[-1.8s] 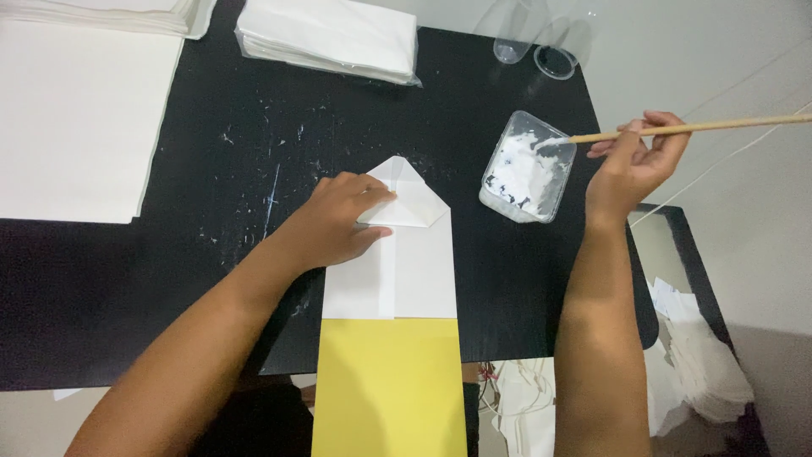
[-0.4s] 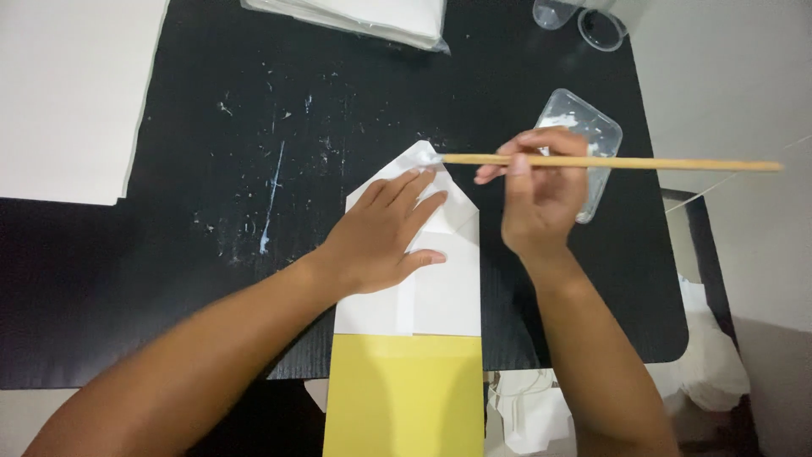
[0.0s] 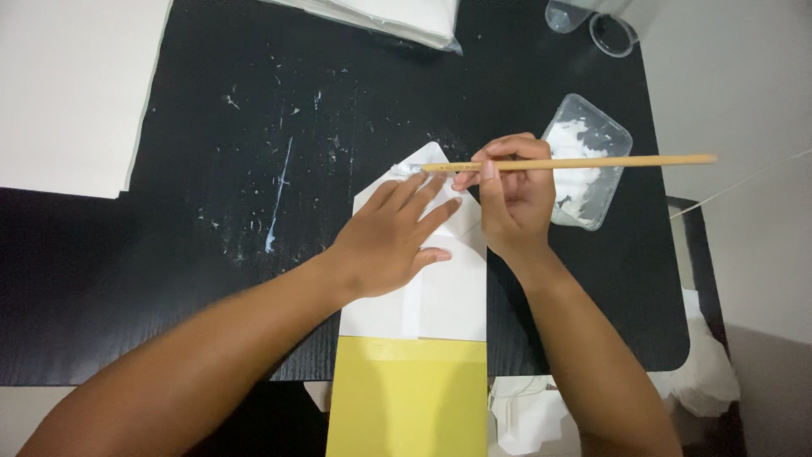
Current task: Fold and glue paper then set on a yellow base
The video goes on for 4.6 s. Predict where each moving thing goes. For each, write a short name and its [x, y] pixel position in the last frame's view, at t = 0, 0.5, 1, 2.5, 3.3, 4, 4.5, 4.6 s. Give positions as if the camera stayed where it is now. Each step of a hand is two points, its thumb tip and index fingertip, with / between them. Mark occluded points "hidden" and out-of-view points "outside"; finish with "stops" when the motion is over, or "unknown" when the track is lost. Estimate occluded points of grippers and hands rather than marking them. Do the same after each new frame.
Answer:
wooden glue brush: [558, 163] [566, 156] [579, 156] [590, 134] [587, 163] [580, 168] stops
right hand: [490, 165]/[494, 152] [497, 160]/[501, 145] [505, 156]/[509, 142] [525, 135]/[529, 131] [523, 153]/[536, 138] [518, 158]/[528, 143] stops

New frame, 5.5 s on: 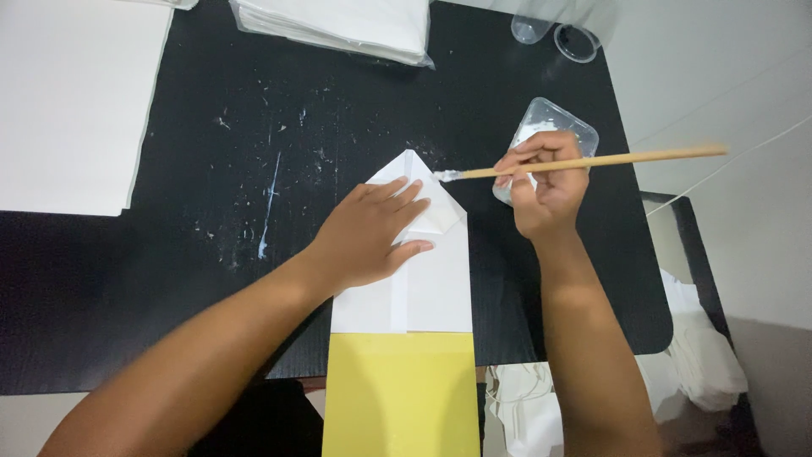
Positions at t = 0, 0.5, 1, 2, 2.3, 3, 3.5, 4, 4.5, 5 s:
wooden glue brush: [580, 163] [588, 152] [670, 130] [600, 138] [617, 140] stops
yellow cardboard template: [401, 371] [401, 371] [401, 371] [401, 371] [401, 371] [401, 371] [401, 371] [399, 369] [399, 351] [399, 350]
left hand: [433, 245]/[426, 205] [422, 239]/[422, 210] [409, 214]/[407, 166] [402, 220]/[403, 164] [405, 217]/[409, 178] [401, 218]/[403, 165] [400, 218]/[407, 187] [403, 229]/[401, 212] [396, 214]/[387, 187] [393, 213]/[378, 180]
right hand: [509, 166]/[518, 153] [521, 159]/[530, 141] [639, 129]/[657, 109] [608, 124]/[623, 130] [550, 152]/[569, 137] [422, 186]/[430, 149] [430, 204]/[425, 177] [422, 217]/[416, 210] [416, 222]/[410, 200] [414, 220]/[411, 197]

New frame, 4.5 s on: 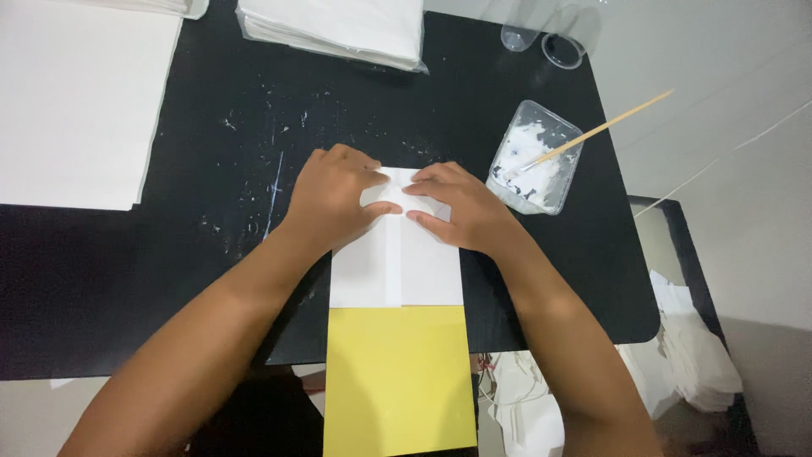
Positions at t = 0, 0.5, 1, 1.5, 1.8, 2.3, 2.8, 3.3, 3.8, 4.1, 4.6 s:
left hand: [393, 208]/[384, 183] [391, 207]/[376, 176] [389, 206]/[374, 182] [391, 207]/[385, 192] [389, 205]/[371, 175] [384, 201]/[367, 169] [381, 199]/[366, 169] [380, 206]/[375, 181] [380, 202]/[369, 172] [380, 205]/[382, 191] [380, 204]/[380, 185]

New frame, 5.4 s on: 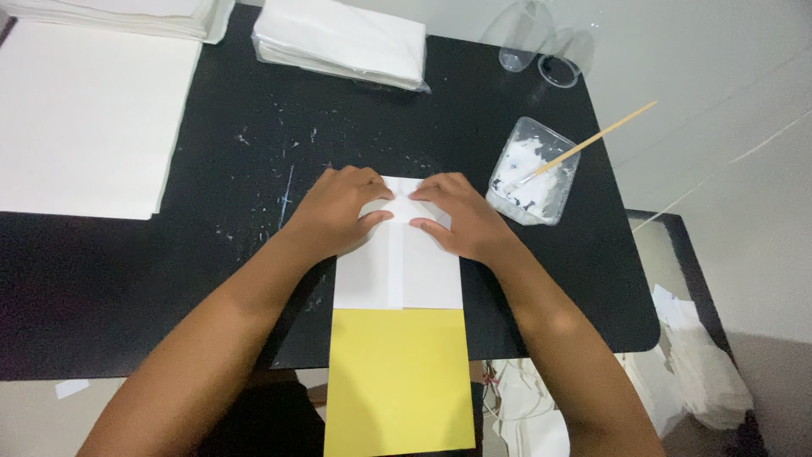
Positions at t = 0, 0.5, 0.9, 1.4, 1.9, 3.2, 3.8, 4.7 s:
folded white paper bag: [398, 244] [400, 244] [400, 243] [398, 243] [395, 250] [512, 129] [485, 136] [494, 53]
yellow cardboard template: [398, 338] [398, 338] [398, 337] [402, 338] [398, 348] [364, 123] [288, 126] [305, 262]
left hand: [389, 215]/[388, 198] [395, 210]/[397, 197] [389, 212]/[382, 190] [382, 222]/[374, 176] [379, 192]/[376, 168] [324, 137]/[328, 133] [182, 135]/[168, 108] [249, 371]/[261, 332]
right hand: [415, 222]/[413, 200] [415, 222]/[408, 201] [415, 221]/[417, 207] [413, 229]/[417, 184] [422, 202]/[431, 177] [596, 143]/[606, 148] [563, 152]/[560, 164] [494, 103]/[530, 74]

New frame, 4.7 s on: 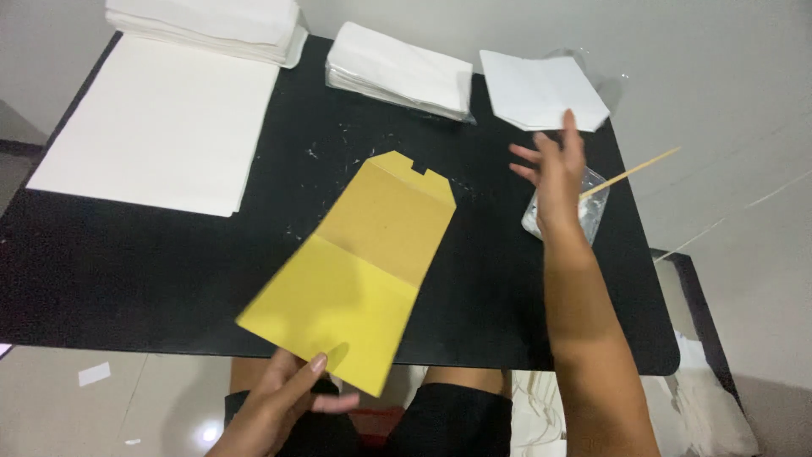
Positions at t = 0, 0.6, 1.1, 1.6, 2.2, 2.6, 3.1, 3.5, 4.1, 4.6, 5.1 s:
folded white paper bag: [542, 93] [503, 102] [507, 110] [508, 109] [509, 104] stops
flat white paper sheet: [165, 124] [165, 124] [165, 124] [165, 124] [165, 124] [165, 124] [165, 124] [148, 123] [156, 117] [160, 119] [135, 101]
left hand: [321, 354]/[322, 323] [281, 388]/[303, 392] [275, 348]/[308, 357] [285, 351]/[319, 359] [312, 393]/[349, 374] [290, 386]/[335, 361] [219, 225]/[215, 180] [229, 202]/[222, 180] [210, 171]/[205, 140] [212, 189]/[213, 173] [143, 133]/[162, 135]
right hand: [541, 135]/[570, 112] [495, 121]/[512, 125] [491, 136]/[507, 135] [490, 127]/[504, 129] [487, 123]/[498, 133] [489, 128]/[516, 129] [469, 126]/[484, 111] [457, 132]/[467, 116] [401, 116]/[387, 100] [270, 70]/[257, 23] [270, 57]/[264, 38]

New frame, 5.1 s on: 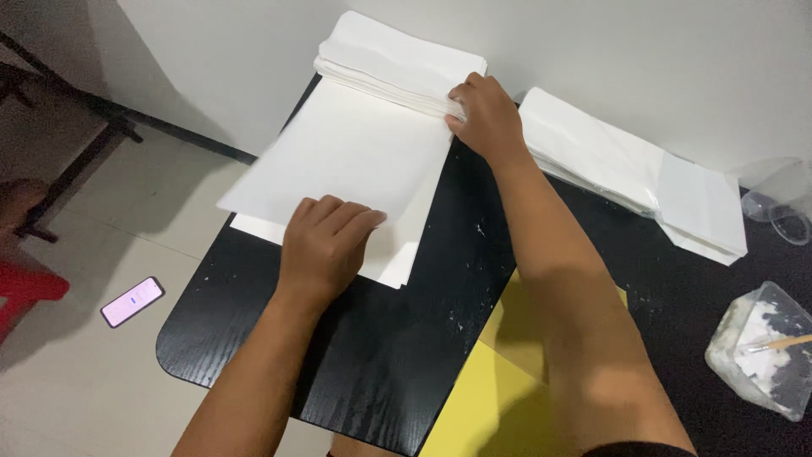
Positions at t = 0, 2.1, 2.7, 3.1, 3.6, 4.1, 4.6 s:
flat white paper sheet: [345, 165] outside [579, 343] [538, 270] [536, 290] [554, 325] [581, 348]
left hand: [359, 211]/[379, 219] outside [490, 237]/[489, 231] [471, 226]/[469, 229] [491, 247]/[488, 247] [519, 213]/[523, 222] [561, 261]/[558, 243]
right hand: [453, 117]/[455, 100] outside [785, 363]/outside [811, 412]/[805, 377] outside [637, 384]/[630, 346] [610, 332]/[599, 314]

